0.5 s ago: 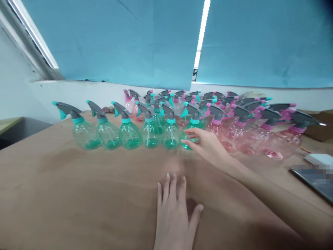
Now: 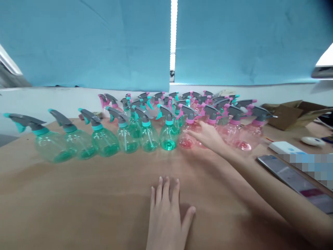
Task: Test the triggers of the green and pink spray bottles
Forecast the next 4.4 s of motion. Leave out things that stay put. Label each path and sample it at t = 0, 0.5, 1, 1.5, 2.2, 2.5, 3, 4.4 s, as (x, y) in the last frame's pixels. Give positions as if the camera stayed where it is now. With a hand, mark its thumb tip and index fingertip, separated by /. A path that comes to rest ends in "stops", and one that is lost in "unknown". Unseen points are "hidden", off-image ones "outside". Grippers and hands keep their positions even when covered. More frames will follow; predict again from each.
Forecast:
pink spray bottle with grey head: (188, 131) (191, 135) (211, 163) (220, 168) (211, 155) stops
left hand: (188, 207)/(178, 182) (196, 209)/(185, 182) (209, 187)/(195, 156) (223, 189)/(207, 158) (176, 142)/(171, 128) (180, 136)/(167, 117) (181, 137)/(168, 117) (171, 163)/(168, 150)
right hand: (186, 130)/(192, 124) (186, 135)/(192, 128) (205, 166)/(209, 152) (219, 160)/(206, 140) (202, 138)/(200, 133) (200, 138)/(201, 136) (201, 138)/(198, 132) (206, 142)/(204, 139)

